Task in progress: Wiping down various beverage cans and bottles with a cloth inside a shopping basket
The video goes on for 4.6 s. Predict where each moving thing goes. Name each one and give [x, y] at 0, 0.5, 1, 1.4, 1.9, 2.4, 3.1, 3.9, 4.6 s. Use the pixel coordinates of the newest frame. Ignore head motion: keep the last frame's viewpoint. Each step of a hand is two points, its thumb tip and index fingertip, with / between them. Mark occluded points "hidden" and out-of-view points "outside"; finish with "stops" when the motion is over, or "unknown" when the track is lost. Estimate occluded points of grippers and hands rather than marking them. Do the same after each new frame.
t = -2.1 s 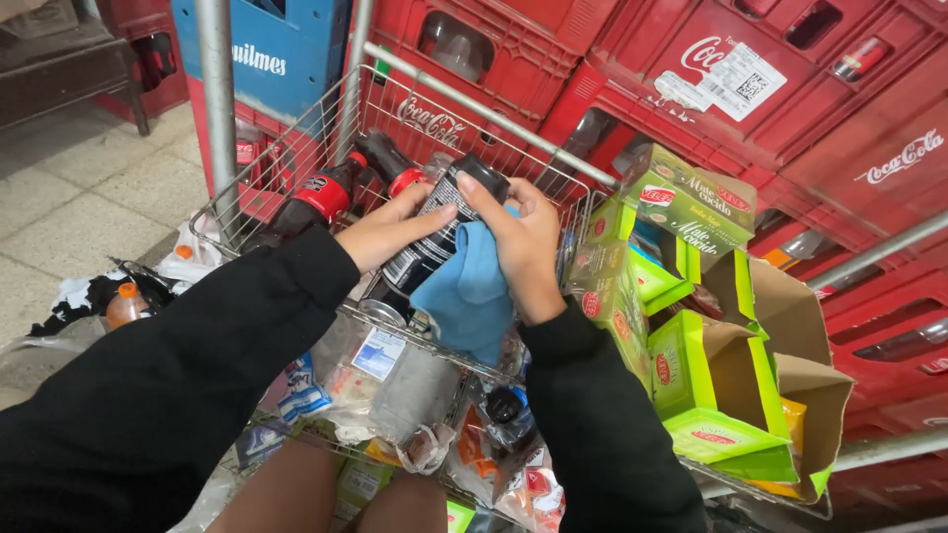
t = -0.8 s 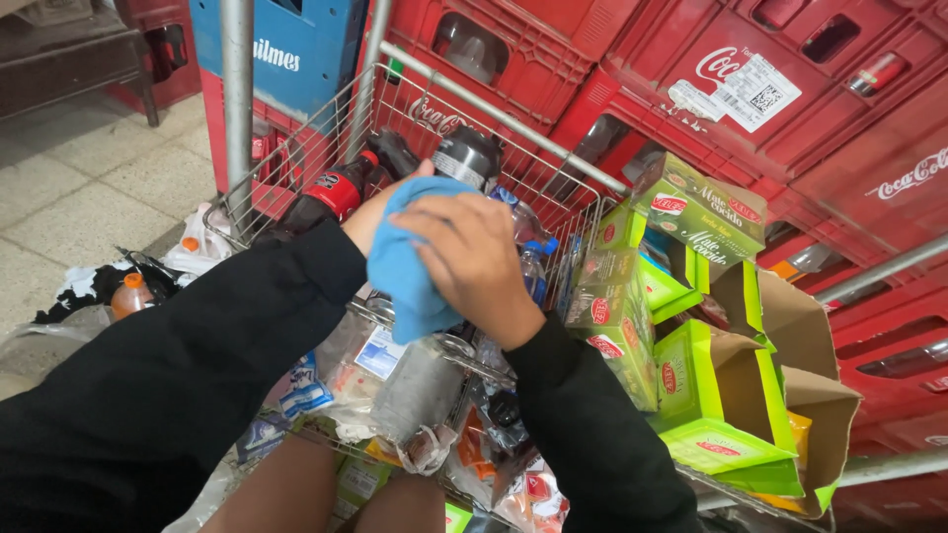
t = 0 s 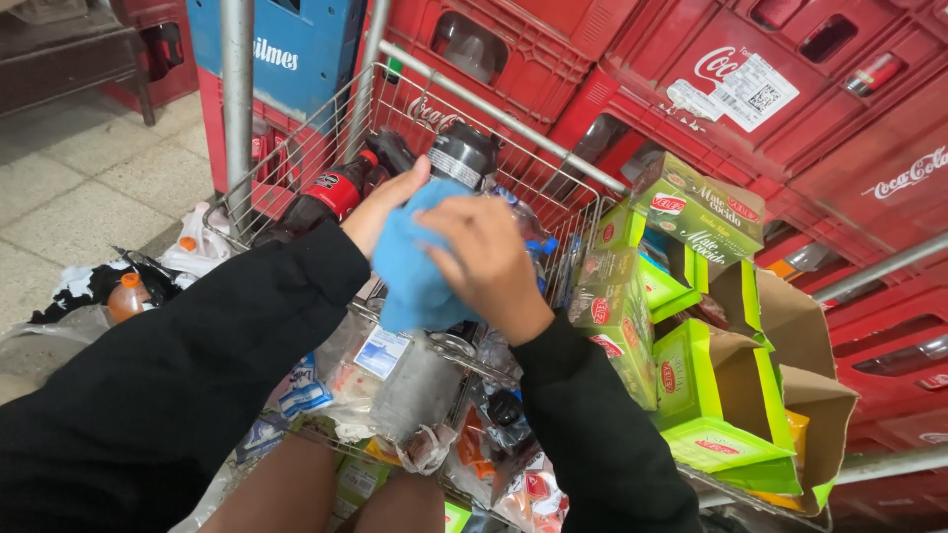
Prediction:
black Speed energy drink can: [449, 190] [447, 198] [429, 230] [447, 197] [446, 200] [433, 231] [447, 227] [455, 218] [448, 230]
blue cleaning cloth: [419, 259] [402, 286] [477, 237] [425, 274] [415, 290] [481, 240] [482, 291] [469, 286] [531, 230]
left hand: [432, 174]/[451, 188] [440, 167]/[454, 178] [437, 175]/[451, 181] [448, 166]/[464, 181] [442, 168]/[458, 183] [435, 183]/[445, 188] [450, 177]/[461, 202] [462, 211]/[464, 193] [435, 198]/[443, 198]
right hand: [416, 240]/[416, 216] [404, 270]/[392, 251] [500, 177]/[514, 166] [418, 243]/[435, 222] [401, 261]/[406, 242] [503, 175]/[524, 169] [485, 171]/[467, 196] [485, 175]/[474, 185] [595, 169]/[631, 168]

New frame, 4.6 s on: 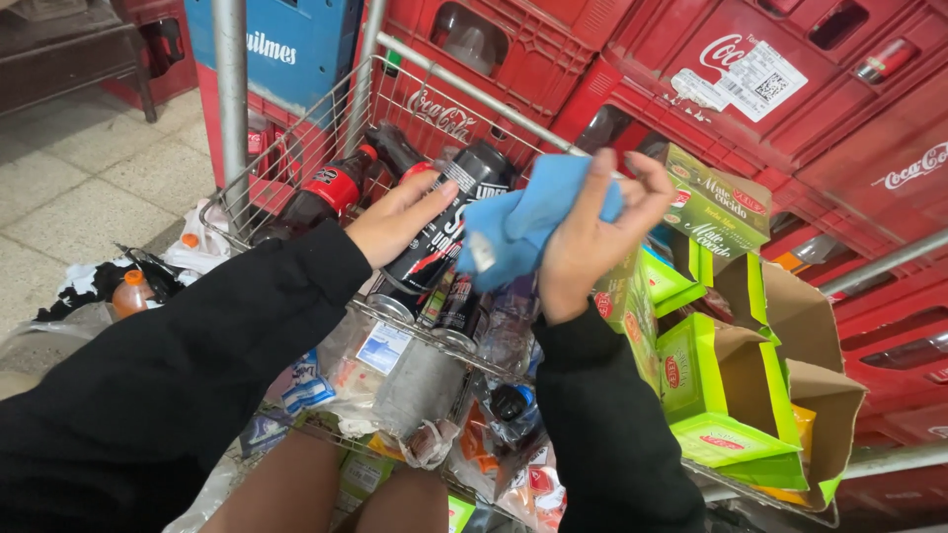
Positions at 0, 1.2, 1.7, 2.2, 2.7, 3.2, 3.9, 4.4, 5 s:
black Speed energy drink can: [447, 221] [434, 207] [436, 173] [442, 202] [442, 215] [451, 199] [443, 223] [440, 185] [437, 190]
blue cleaning cloth: [530, 219] [479, 187] [429, 223] [452, 205] [500, 216] [444, 257] [505, 231] [433, 236] [494, 281]
left hand: [434, 188]/[443, 188] [452, 163]/[459, 157] [409, 150]/[418, 150] [466, 162]/[462, 156] [443, 183]/[450, 171] [434, 174]/[436, 165] [471, 192]/[482, 176] [428, 148]/[439, 140] [433, 138]/[458, 149]
right hand: [596, 156]/[633, 154] [444, 198]/[469, 152] [402, 264]/[385, 246] [424, 232]/[418, 222] [487, 189]/[491, 173] [386, 290]/[392, 291] [510, 170]/[522, 163] [407, 253]/[412, 242] [508, 173]/[516, 151]

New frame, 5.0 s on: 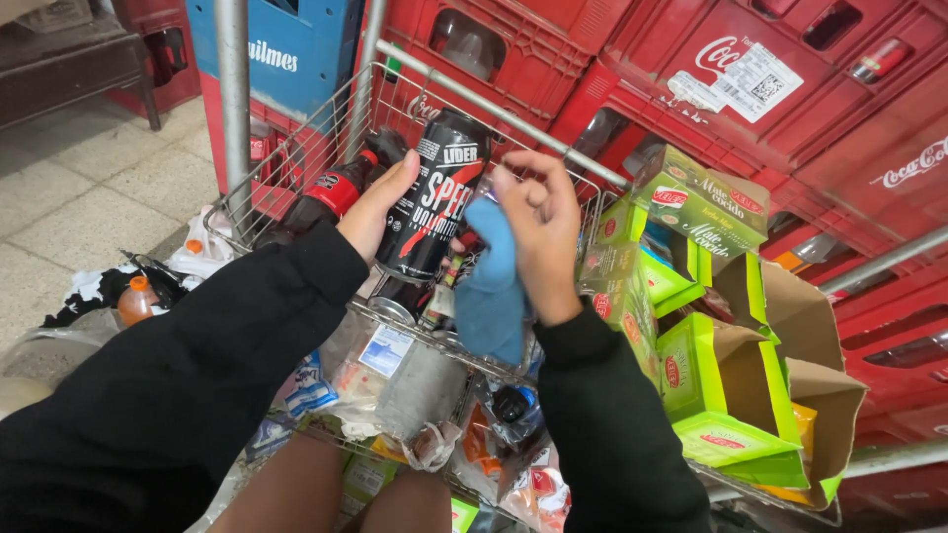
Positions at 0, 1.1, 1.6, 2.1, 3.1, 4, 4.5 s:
black Speed energy drink can: [434, 195] [455, 221] [446, 210] [448, 195] [438, 213] [441, 222] [440, 229]
blue cleaning cloth: [490, 284] [494, 297] [495, 272] [428, 243] [459, 222] [468, 246] [491, 231]
left hand: [429, 145]/[454, 155] [472, 210]/[470, 197] [450, 183]/[455, 206] [458, 180]/[456, 183] [454, 174]/[466, 180] [456, 184]/[469, 208] [458, 184]/[463, 195]
right hand: [503, 178]/[510, 157] [482, 178]/[477, 185] [577, 162]/[551, 151] [370, 296]/[393, 252] [429, 224]/[444, 199] [437, 226]/[443, 213] [473, 193]/[485, 184]

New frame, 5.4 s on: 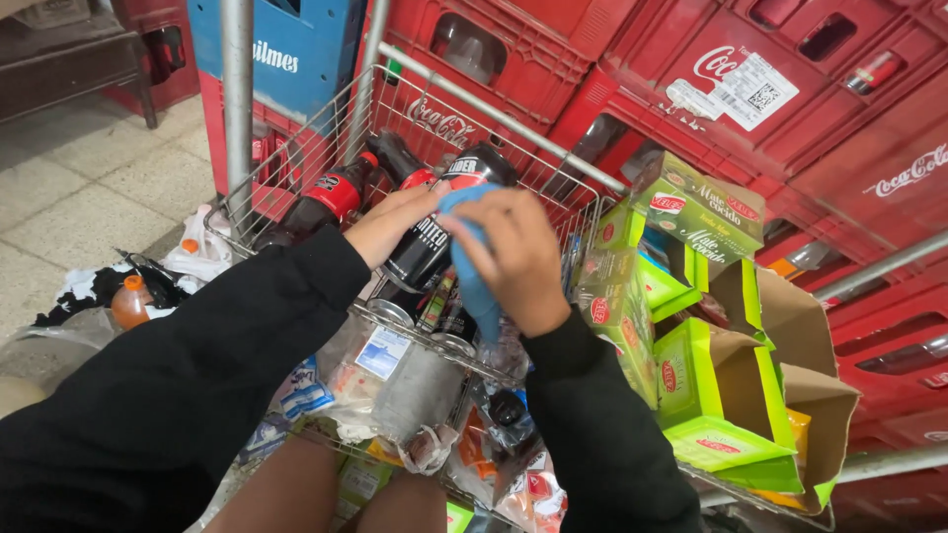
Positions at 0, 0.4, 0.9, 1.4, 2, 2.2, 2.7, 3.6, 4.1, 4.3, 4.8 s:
black Speed energy drink can: [440, 219] [448, 217] [450, 194] [459, 240] [446, 209] [447, 200] [450, 197] [455, 236] [449, 193] [453, 196] [464, 221]
blue cleaning cloth: [470, 252] [491, 255] [496, 269] [528, 270] [511, 212] [510, 235] [498, 268] [519, 233] [504, 231] [501, 262] [510, 282]
left hand: [476, 182]/[466, 183] [472, 231]/[466, 199] [475, 244]/[460, 164] [469, 285]/[482, 206] [469, 255]/[458, 176] [473, 246]/[456, 166] [474, 248]/[457, 159] [464, 277]/[475, 201] [468, 240]/[451, 169] [472, 244]/[458, 171] [474, 271]/[470, 187]
right hand: [441, 223]/[454, 210] [503, 183]/[515, 181] [525, 171]/[530, 173] [515, 179]/[517, 191] [479, 206]/[493, 207] [495, 197]/[504, 202] [548, 172]/[536, 189] [479, 214]/[491, 214] [478, 216]/[488, 219] [513, 197]/[515, 211] [544, 172]/[531, 196]

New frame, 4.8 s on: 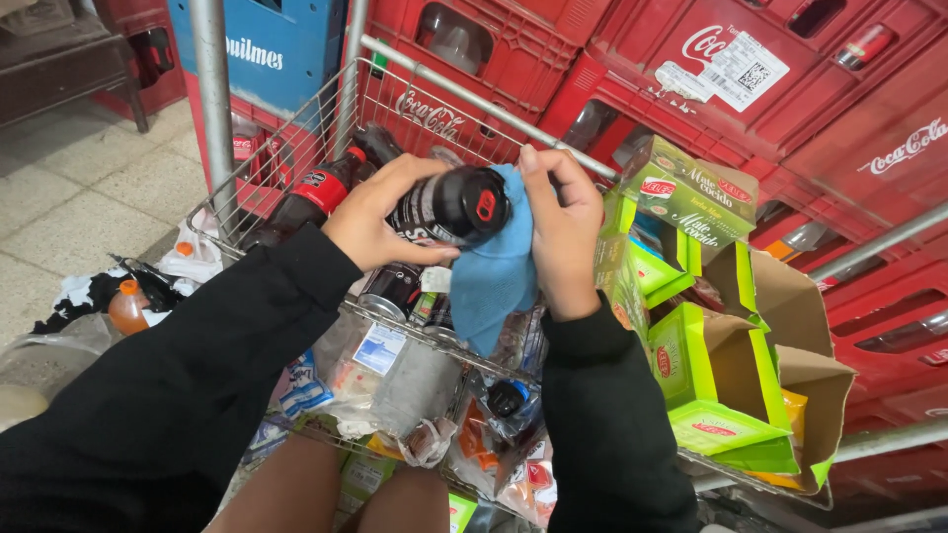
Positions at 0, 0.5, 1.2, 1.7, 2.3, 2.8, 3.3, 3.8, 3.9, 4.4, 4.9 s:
black Speed energy drink can: [447, 207] [445, 230] [436, 184] [444, 203] [429, 189] [434, 190] [427, 186] [437, 194] [434, 198] [433, 188] [365, 144]
blue cleaning cloth: [495, 266] [504, 218] [486, 217] [490, 263] [483, 220] [482, 253] [480, 227] [481, 256] [483, 252] [479, 245] [474, 245]
left hand: [460, 258]/[452, 172] [449, 264]/[461, 190] [456, 233]/[437, 155] [455, 245]/[447, 168] [450, 230]/[439, 150] [452, 229]/[437, 151] [448, 229]/[435, 149] [453, 237]/[440, 156] [455, 244]/[445, 162] [452, 238]/[435, 157] [375, 131]/[371, 117]
right hand: [524, 154]/[513, 179] [465, 191]/[478, 192] [477, 187]/[488, 197] [505, 161]/[513, 174] [482, 191]/[477, 180] [505, 184]/[500, 178] [476, 201]/[471, 188] [503, 179]/[501, 167] [499, 182]/[494, 169] [486, 191]/[487, 181] [509, 171]/[507, 159]

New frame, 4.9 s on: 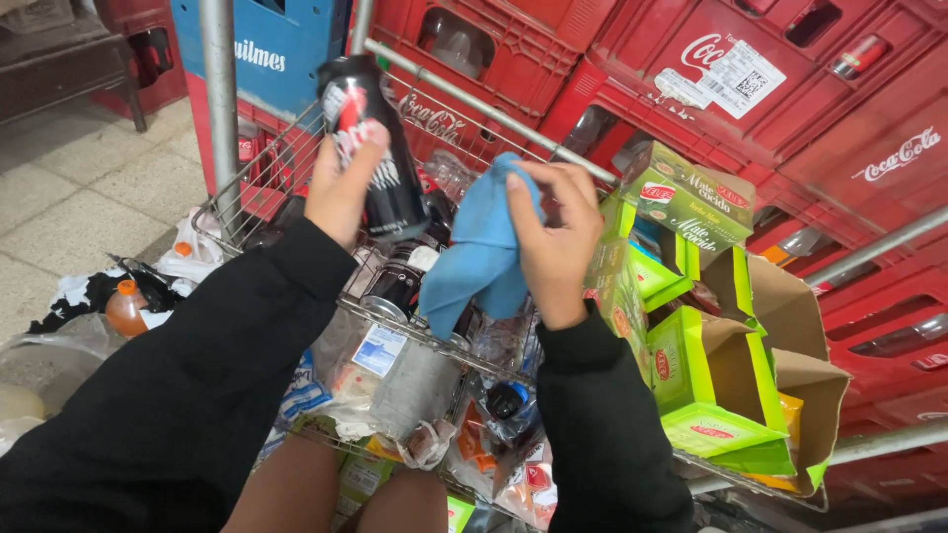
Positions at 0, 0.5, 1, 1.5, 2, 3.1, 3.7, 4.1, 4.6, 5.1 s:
black Speed energy drink can: [372, 148] [371, 158] [375, 156] [369, 155] [382, 164] [371, 159] stops
blue cleaning cloth: [480, 249] [419, 272] [406, 268] [419, 266] [419, 261] [417, 219] [426, 251] [410, 258] [400, 257] [409, 255]
left hand: [382, 135]/[377, 120] [375, 131]/[387, 145] [375, 126]/[388, 149] [363, 124]/[393, 150] [380, 131]/[399, 158] [366, 125]/[387, 155] [363, 129]/[385, 156] [381, 139]/[394, 168] [373, 135]/[388, 169] [360, 128]/[386, 155]
right hand: [516, 177]/[513, 165] [420, 233]/[411, 219] [390, 247]/[384, 246] [410, 244]/[411, 243] [435, 220]/[427, 209] [394, 243]/[396, 247] [429, 223]/[429, 218] [417, 228]/[410, 220] [384, 242]/[384, 244] [405, 234]/[402, 240]

